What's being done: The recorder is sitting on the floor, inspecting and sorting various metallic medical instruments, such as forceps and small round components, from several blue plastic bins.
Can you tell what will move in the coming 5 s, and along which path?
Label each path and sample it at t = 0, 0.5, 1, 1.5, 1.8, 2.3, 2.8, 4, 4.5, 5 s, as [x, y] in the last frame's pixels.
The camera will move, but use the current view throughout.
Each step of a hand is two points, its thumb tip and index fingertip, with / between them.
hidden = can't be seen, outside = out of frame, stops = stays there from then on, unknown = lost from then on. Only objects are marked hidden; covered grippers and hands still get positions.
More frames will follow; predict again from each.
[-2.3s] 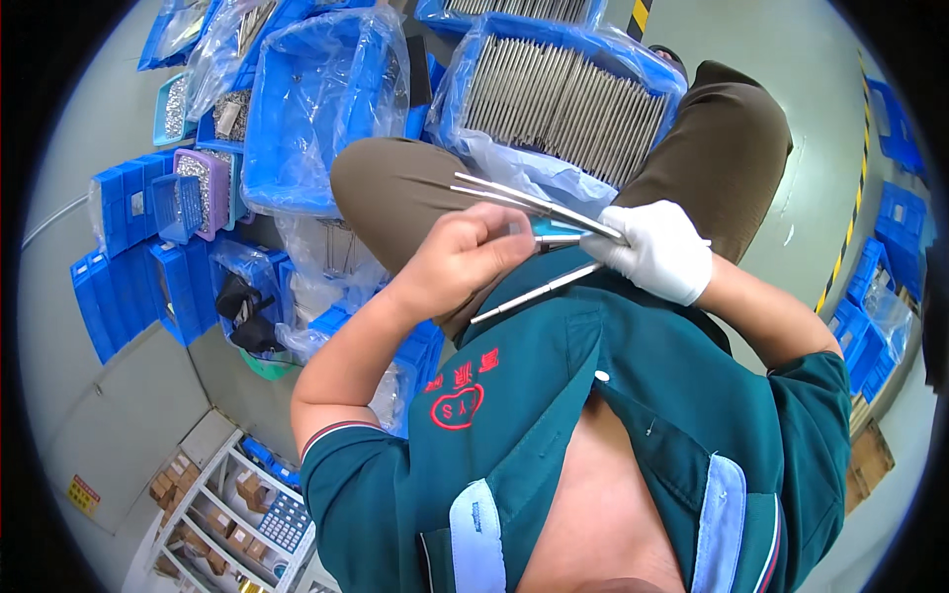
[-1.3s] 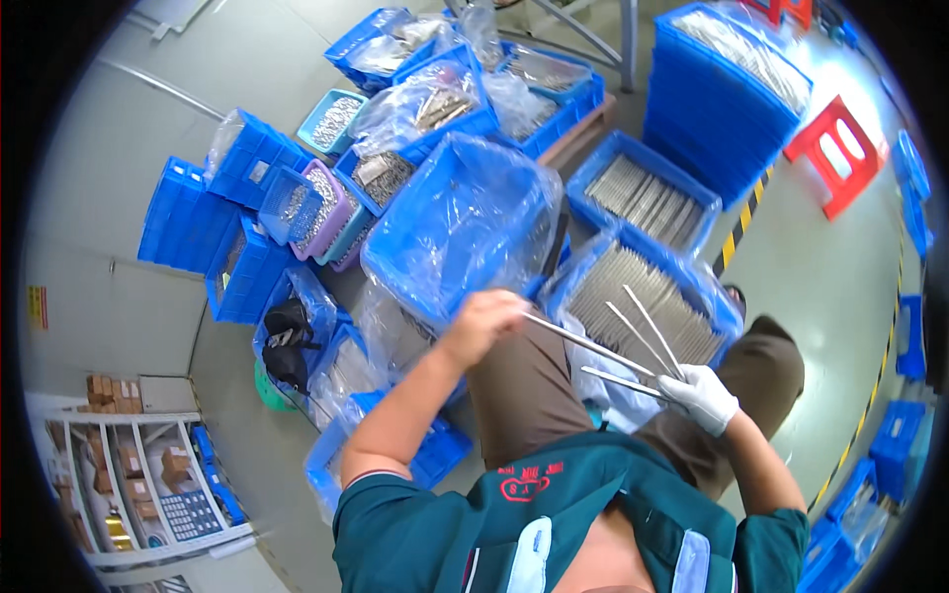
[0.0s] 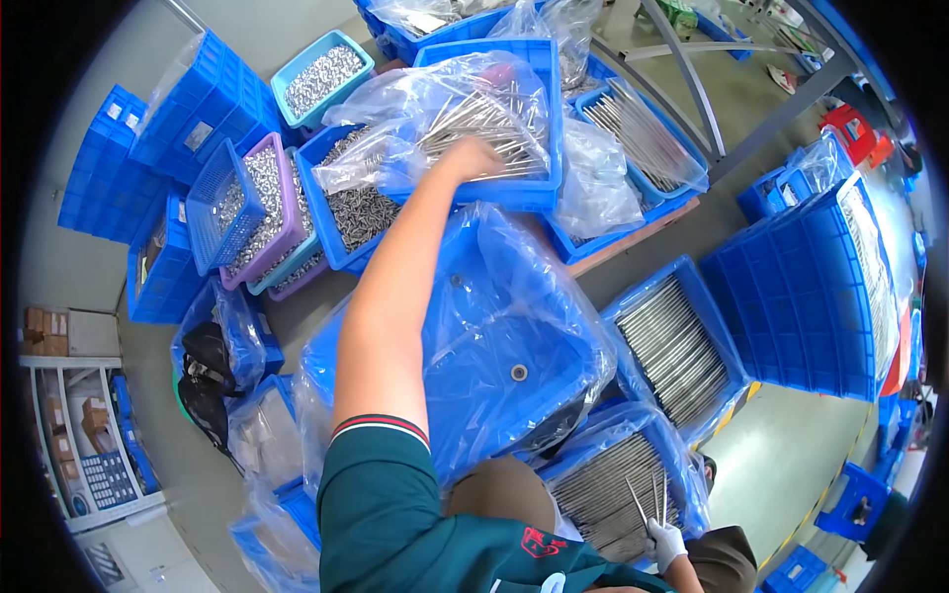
bunch of steel rods: [652, 507] [643, 503] [634, 503] [631, 504] [632, 505] [629, 505] stops
clear plastic bin liner: [408, 111] [408, 111] [408, 111] [408, 111] [408, 111] [408, 111] [408, 111] [408, 111] [427, 104] [410, 110]
left hand: [500, 165]/[497, 158] [508, 180]/[509, 179] [504, 161]/[496, 159] [485, 173]/[461, 162] [443, 144]/[442, 144] [466, 172]/[464, 166] [447, 149]/[448, 146] [484, 160]/[478, 156] [501, 204]/[501, 202] [456, 201]/[464, 185]
right hand: [650, 520]/[648, 532] [641, 520]/[641, 529] [634, 524]/[632, 533] [632, 526]/[630, 535] stops

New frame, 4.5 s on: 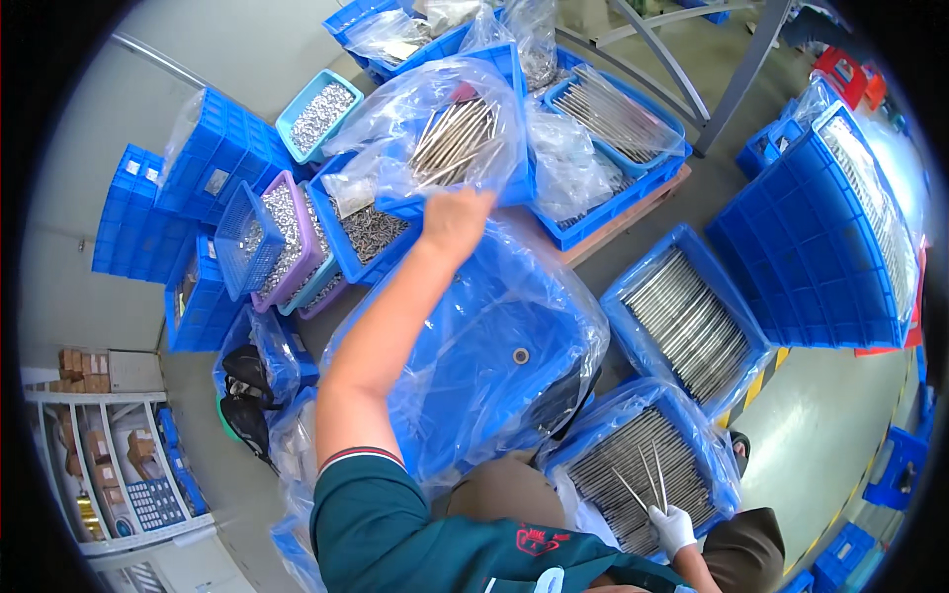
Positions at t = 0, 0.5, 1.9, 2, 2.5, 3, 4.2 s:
bunch of steel rods: [647, 482] [648, 481] [674, 529] [673, 529] [649, 537] [647, 544] [711, 377]
round metal ring gauge: hidden hidden [656, 509] [659, 517] [658, 494] [656, 510] [628, 500]
left hand: [482, 202]/[483, 200] [443, 206]/[449, 191] [669, 511]/[673, 492] [672, 521]/[678, 501] [665, 489]/[661, 475] [673, 509]/[673, 495] [633, 497]/[641, 482]
right hand: [651, 510]/[649, 520] [651, 507]/[651, 519] [681, 555]/[679, 543] [681, 554]/[674, 545] [664, 558]/[663, 548] [660, 563]/[658, 560] [704, 381]/[699, 384]

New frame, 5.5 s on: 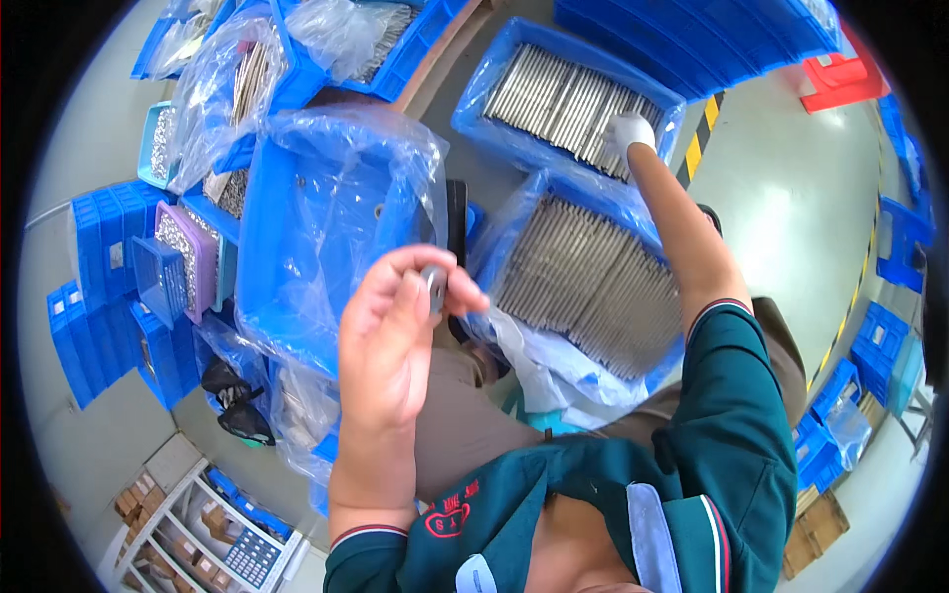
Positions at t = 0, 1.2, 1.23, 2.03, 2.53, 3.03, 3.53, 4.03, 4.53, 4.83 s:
bunch of steel rods: hidden [584, 248] [584, 248] [588, 281] [607, 410] [576, 442] [563, 441] [565, 458] [555, 479] [545, 478]
round metal ring gauge: [433, 289] [407, 280] [407, 278] [414, 250] [489, 415] [496, 457] [432, 464] [359, 467] hidden hidden
left hand: [411, 279]/[446, 256] [394, 268]/[423, 261] [392, 268]/[421, 262] [393, 232]/[417, 238] [498, 400]/[508, 385] [528, 434]/[535, 423] [526, 411]/[519, 412] [311, 458]/[352, 453] [519, 456]/[547, 429] [493, 455]/[515, 443]
right hand: [606, 118]/[604, 121] [581, 268]/[593, 263] [583, 268]/[595, 264] [584, 284]/[578, 305] [597, 430]/[586, 424] [577, 457]/[567, 445] [554, 464]/[563, 458] [567, 461]/[558, 458] [565, 480]/[553, 495] [562, 486]/[556, 491]

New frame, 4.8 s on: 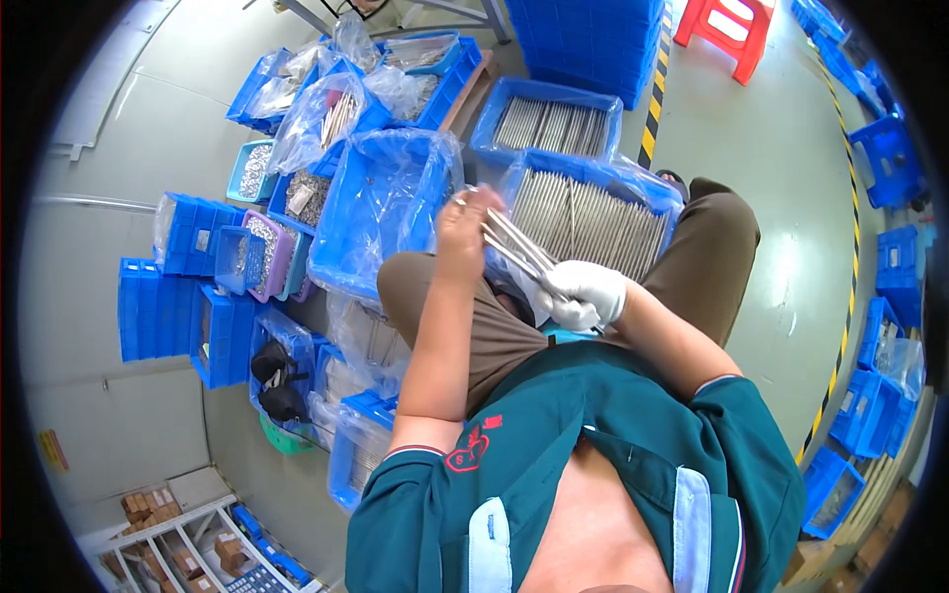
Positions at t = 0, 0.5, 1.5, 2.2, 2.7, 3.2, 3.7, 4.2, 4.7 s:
bunch of steel rods: [526, 255] [549, 215] [591, 177] [580, 205] [571, 225] [567, 243] [573, 253] [581, 265] [579, 272]
round metal ring gauge: hidden hidden hidden hidden [478, 231] [480, 244] [491, 259] [474, 241] [499, 254]
left hand: [475, 188]/[494, 206] [564, 247]/[562, 236] [529, 202]/[565, 202] [501, 241]/[499, 238] [469, 226]/[478, 220] [465, 235]/[481, 237] [492, 263]/[496, 242] [464, 241]/[472, 237] [496, 251]/[505, 243]
right hand: [547, 277]/[550, 307] [574, 208]/[550, 239] [544, 225]/[551, 234] [590, 234]/[593, 244] [587, 250]/[594, 263] [592, 266]/[599, 264] [601, 278]/[608, 274] [614, 287]/[623, 285] [607, 291]/[620, 293]

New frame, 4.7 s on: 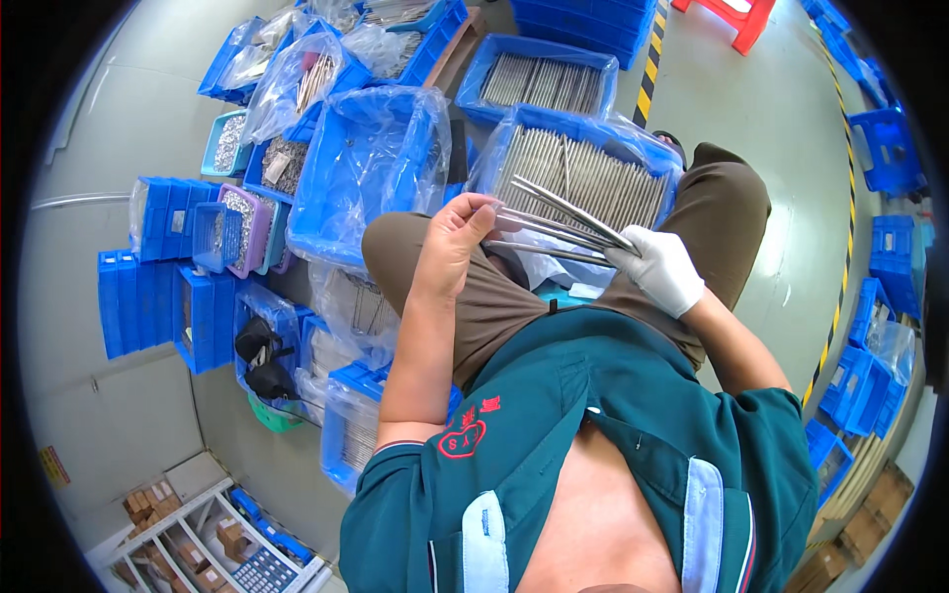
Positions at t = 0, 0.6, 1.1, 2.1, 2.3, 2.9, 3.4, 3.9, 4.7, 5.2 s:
bunch of steel rods: [578, 233] [577, 231] [576, 244] [565, 258] [584, 238] [570, 252] [565, 254] [570, 268] [562, 277] [561, 279]
round metal ring gauge: [492, 213] [493, 219] [498, 226] [482, 239] [401, 208] [489, 227] [506, 236] [493, 216] stops
left hand: [489, 210]/[498, 202] [497, 222]/[498, 201] [506, 234]/[505, 211] [481, 240]/[480, 232] [402, 198]/[414, 201] [488, 227]/[495, 218] [508, 243]/[504, 219] [488, 208]/[500, 207] [475, 219]/[480, 206] [489, 218]/[495, 206]
right hand: [610, 254]/[623, 255] [612, 251]/[623, 250] [609, 269]/[615, 263] [602, 274]/[611, 272] [620, 259]/[629, 257] [606, 267]/[617, 267] [600, 271]/[608, 271] [604, 277]/[604, 272] [597, 288]/[607, 289] [598, 289]/[611, 288]

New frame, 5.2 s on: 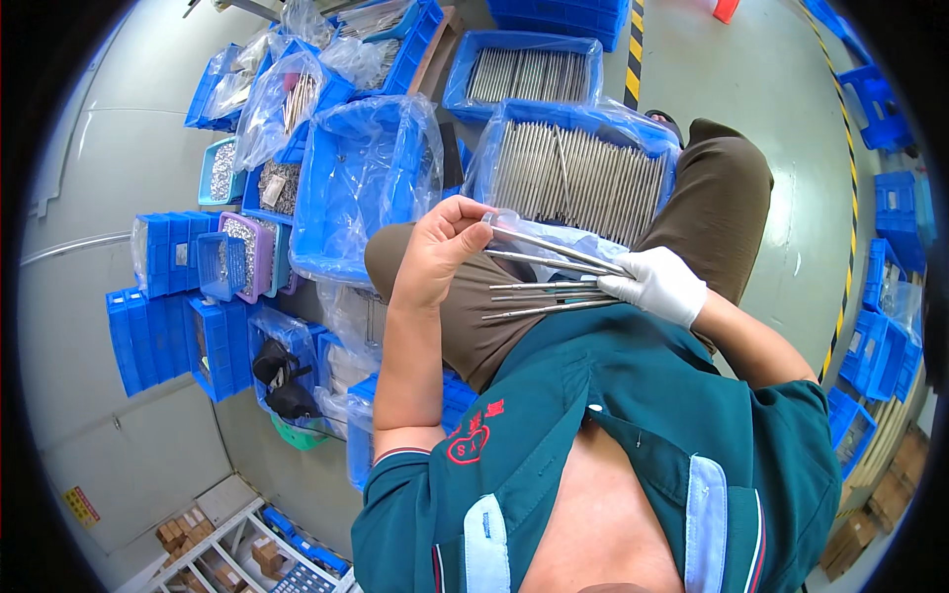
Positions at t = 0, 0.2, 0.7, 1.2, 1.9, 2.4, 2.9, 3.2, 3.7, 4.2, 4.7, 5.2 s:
bunch of steel rods: [566, 277] [566, 282] [559, 278] [531, 225] [522, 68] [500, 79] [503, 79] [510, 80] [495, 75] [487, 84] [477, 81] [478, 77]
round metal ring gauge: [486, 222] [486, 227] [493, 226] [456, 152] [425, 105] [388, 107] [390, 107] [387, 110] stops
left hand: [486, 226]/[491, 211] [490, 237]/[493, 213] [494, 236]/[493, 212] [440, 152]/[460, 145] [413, 100]/[427, 102] [371, 104]/[397, 107] [369, 107]/[403, 110] [365, 111]/[400, 112] stops
right hand: [605, 284]/[618, 280] [601, 286]/[619, 287] [591, 284]/[608, 284] [568, 269]/[585, 275] [524, 83]/[527, 86] [498, 89]/[496, 94] [503, 94]/[510, 93] [510, 90]/[520, 92] [494, 81]/[504, 76] [482, 76]/[490, 71] [477, 86]/[482, 77] [483, 115]/[475, 114]

